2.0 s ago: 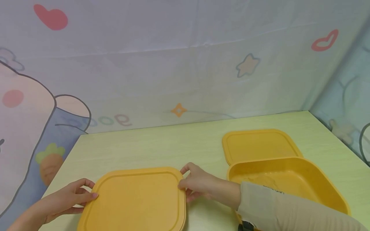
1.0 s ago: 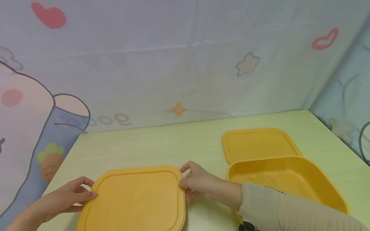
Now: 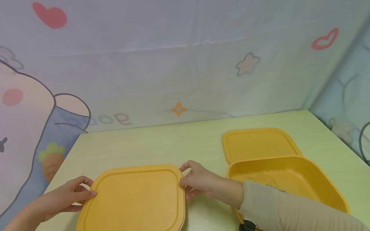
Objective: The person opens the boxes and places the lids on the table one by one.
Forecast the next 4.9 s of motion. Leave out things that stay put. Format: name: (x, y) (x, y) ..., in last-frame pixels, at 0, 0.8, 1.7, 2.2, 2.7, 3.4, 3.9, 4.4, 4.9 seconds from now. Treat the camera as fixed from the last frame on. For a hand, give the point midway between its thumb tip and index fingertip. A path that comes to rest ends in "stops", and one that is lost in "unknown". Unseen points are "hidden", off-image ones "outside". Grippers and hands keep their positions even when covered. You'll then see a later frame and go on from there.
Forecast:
yellow plastic lid: (134, 198) (133, 197) (132, 196) (132, 194) (132, 192) (133, 189) (133, 186) (134, 183) (134, 181)
right hand: (179, 174) (178, 172) (177, 170) (177, 168) (177, 166) (177, 162) (177, 160) (178, 158) (177, 155)

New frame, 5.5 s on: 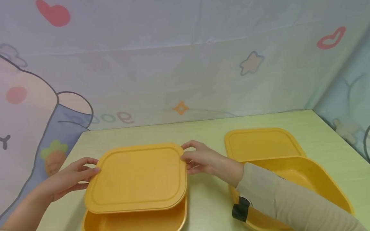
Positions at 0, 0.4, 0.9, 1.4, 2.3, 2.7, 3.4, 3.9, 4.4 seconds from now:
yellow plastic lid: (139, 176) (139, 174) (140, 171) (141, 170) (140, 166) (140, 163) (140, 159) (140, 157) (140, 154)
left hand: (105, 165) (106, 164) (106, 163) (105, 163) (107, 159) (104, 156) (107, 156) (105, 154) (105, 153)
right hand: (180, 151) (180, 150) (181, 148) (181, 146) (179, 143) (179, 141) (179, 139) (179, 137) (178, 134)

